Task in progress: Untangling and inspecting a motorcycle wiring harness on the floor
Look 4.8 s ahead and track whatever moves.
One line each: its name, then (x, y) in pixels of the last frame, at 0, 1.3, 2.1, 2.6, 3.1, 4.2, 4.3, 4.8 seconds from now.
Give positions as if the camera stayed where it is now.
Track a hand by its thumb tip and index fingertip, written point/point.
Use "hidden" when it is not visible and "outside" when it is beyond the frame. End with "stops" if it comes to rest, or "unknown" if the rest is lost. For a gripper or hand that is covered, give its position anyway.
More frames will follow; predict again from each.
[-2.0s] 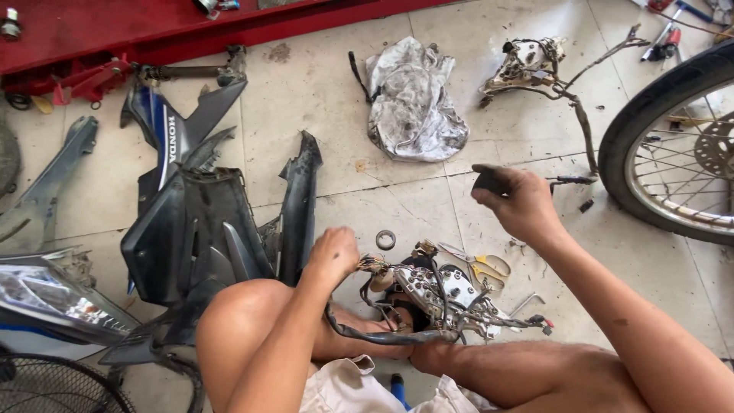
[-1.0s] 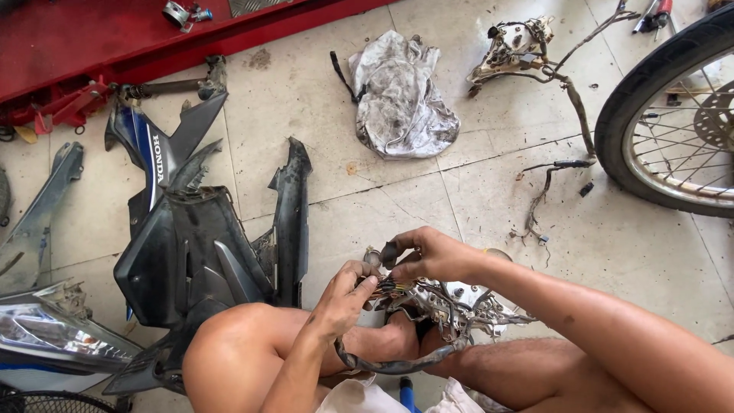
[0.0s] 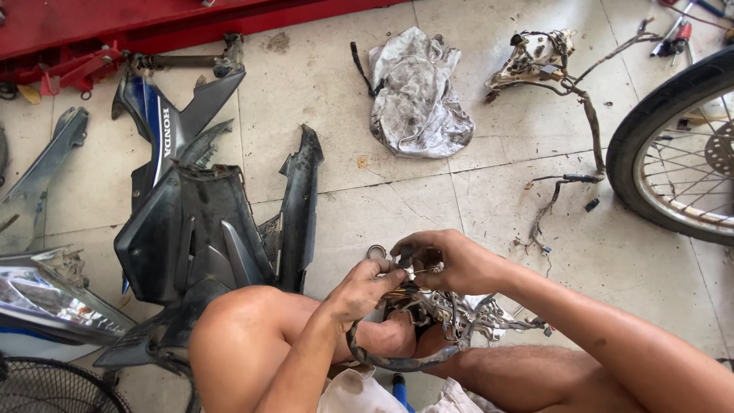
piece of black electrical tape: (404, 257) (403, 264) (403, 259) (408, 263) hidden (413, 274) (410, 273) (404, 266)
left hand: (400, 272)/(404, 284) (403, 273)/(406, 275) (405, 275)/(385, 246) (397, 273)/(401, 260) (398, 275)/(403, 269) (407, 277)/(407, 268) (406, 275)/(406, 266) (409, 274)/(397, 262)
right hand: (420, 282)/(397, 252) (409, 274)/(410, 269) (421, 289)/(404, 243) (420, 284)/(406, 243) (422, 284)/(414, 249) (424, 286)/(417, 252) (425, 285)/(417, 251) (420, 294)/(414, 263)

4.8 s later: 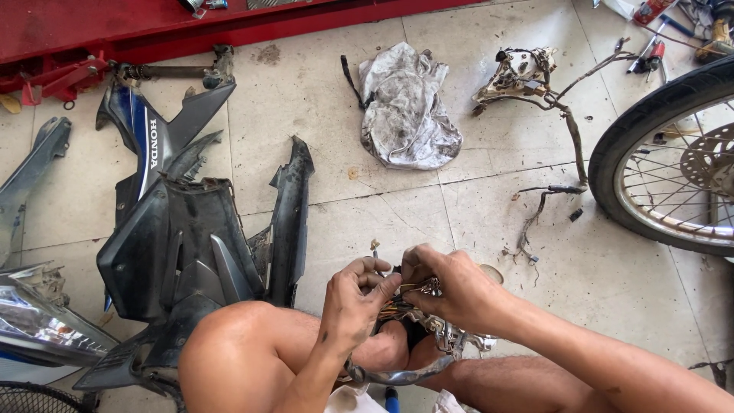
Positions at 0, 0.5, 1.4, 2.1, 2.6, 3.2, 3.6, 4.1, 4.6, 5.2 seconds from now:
left hand: (401, 282)/(389, 270) (389, 289)/(400, 277) (387, 286)/(392, 276) (393, 294)/(394, 277) (398, 283)/(393, 274) (391, 279)/(388, 263) (387, 285)/(391, 274) (382, 293)/(397, 275) (372, 285)/(384, 276) (392, 293)/(401, 274)
right hand: (413, 301)/(407, 270) (420, 291)/(409, 282) (420, 287)/(411, 272) (418, 288)/(413, 280) (415, 282)/(411, 272) (416, 287)/(411, 277) (414, 286)/(409, 276) (413, 285)/(413, 279) (411, 290)/(409, 286) (420, 294)/(416, 284)

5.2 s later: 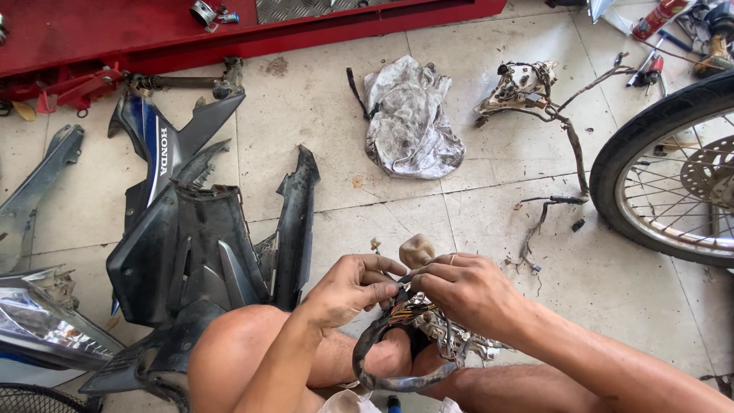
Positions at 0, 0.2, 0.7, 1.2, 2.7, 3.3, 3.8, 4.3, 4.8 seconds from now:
motorcycle wiring harness with attached lamp assembly: (420, 320) (424, 320) (431, 325) (432, 327) (421, 325) (431, 323) (436, 321) stops
left hand: (395, 293)/(404, 275) (395, 284)/(409, 279) (413, 300)/(410, 283) (404, 286)/(400, 282) (396, 302)/(401, 297) (409, 306)/(411, 291) (421, 302)/(415, 292) (409, 280)/(417, 284) (411, 291)/(418, 271)
right hand: (422, 295)/(419, 284) (425, 290)/(418, 280) (428, 287)/(422, 274) (428, 283)/(416, 267) (424, 301)/(413, 291) (427, 293)/(420, 280) (430, 296)/(412, 271) (489, 247)/(475, 231) (451, 301)/(443, 286)

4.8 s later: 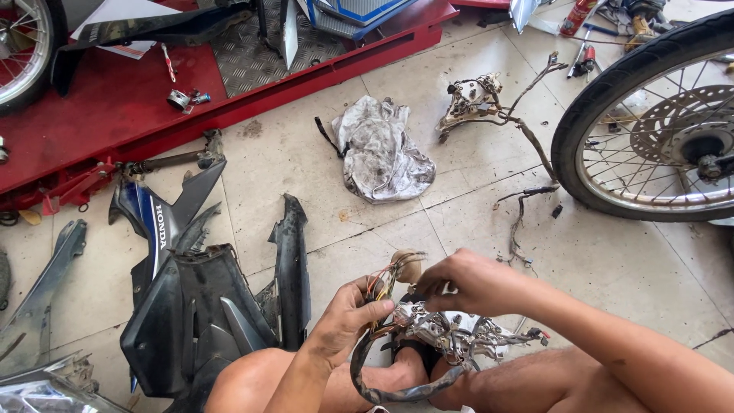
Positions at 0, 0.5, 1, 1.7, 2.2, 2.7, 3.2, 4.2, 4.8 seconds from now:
motorcycle wiring harness with attached lamp assembly: (422, 326) (407, 333) (403, 332) (413, 324) (396, 328) stops
left hand: (391, 308)/(396, 287) (366, 302)/(369, 301) (372, 320)/(361, 311) (366, 332)/(360, 322) (372, 326)/(360, 313) (380, 328)/(382, 291) (381, 322)/(379, 290) (385, 329)/(388, 304) (387, 335)/(380, 310)
right hand: (432, 309)/(423, 296) (389, 322)/(391, 314) (403, 324)/(400, 316) (429, 309)/(427, 305) (425, 333)/(425, 319) (398, 336)/(400, 324) (395, 327)/(408, 329) (394, 319)/(401, 306) (409, 332)/(397, 304)

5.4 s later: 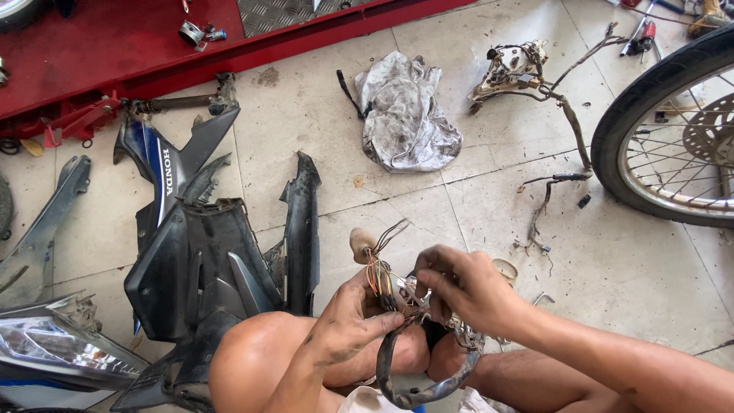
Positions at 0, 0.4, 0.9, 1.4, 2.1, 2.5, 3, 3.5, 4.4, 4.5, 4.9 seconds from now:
left hand: (402, 321)/(398, 292) (395, 315)/(390, 283) (401, 310)/(396, 289) (405, 309)/(396, 281) (407, 302)/(396, 280) (408, 307)/(392, 282) (406, 309)/(391, 280) (408, 312)/(392, 285) stops
right hand: (420, 287)/(415, 280) (412, 299)/(405, 270) (421, 289)/(426, 285) (421, 301)/(416, 288) (421, 307)/(423, 310) (422, 304)/(417, 298) (423, 294)/(410, 268) (415, 292)/(415, 307) (419, 294)/(403, 276) (424, 298)/(405, 289) (414, 278)/(426, 304)

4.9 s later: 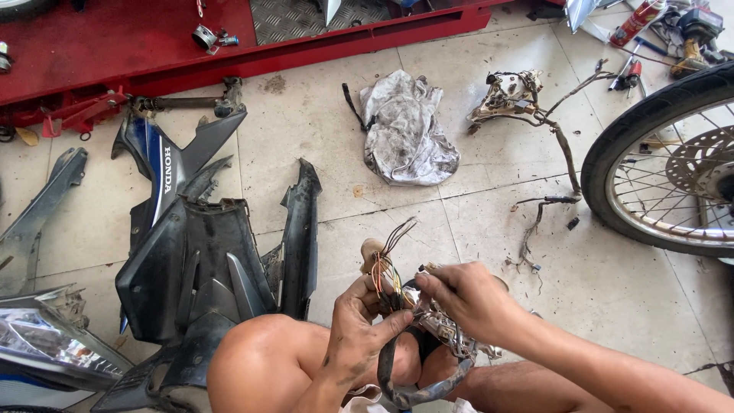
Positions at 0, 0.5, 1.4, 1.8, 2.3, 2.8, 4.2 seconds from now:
motorcycle wiring harness with attached lamp assembly: (422, 319) (414, 316) (419, 314) (413, 313) (414, 317) (418, 319) (453, 225)
left hand: (409, 322)/(396, 296) (409, 320)/(397, 293) (405, 318)/(392, 292) (409, 323)/(398, 296) (406, 321)/(395, 290) (403, 320)/(395, 289) (501, 122)/(487, 74)
right hand: (417, 283)/(427, 309) (422, 310)/(426, 314) (426, 282)/(442, 300) (432, 303)/(419, 303) (414, 314)/(422, 295) (412, 293)/(432, 317) (427, 252)/(435, 241)

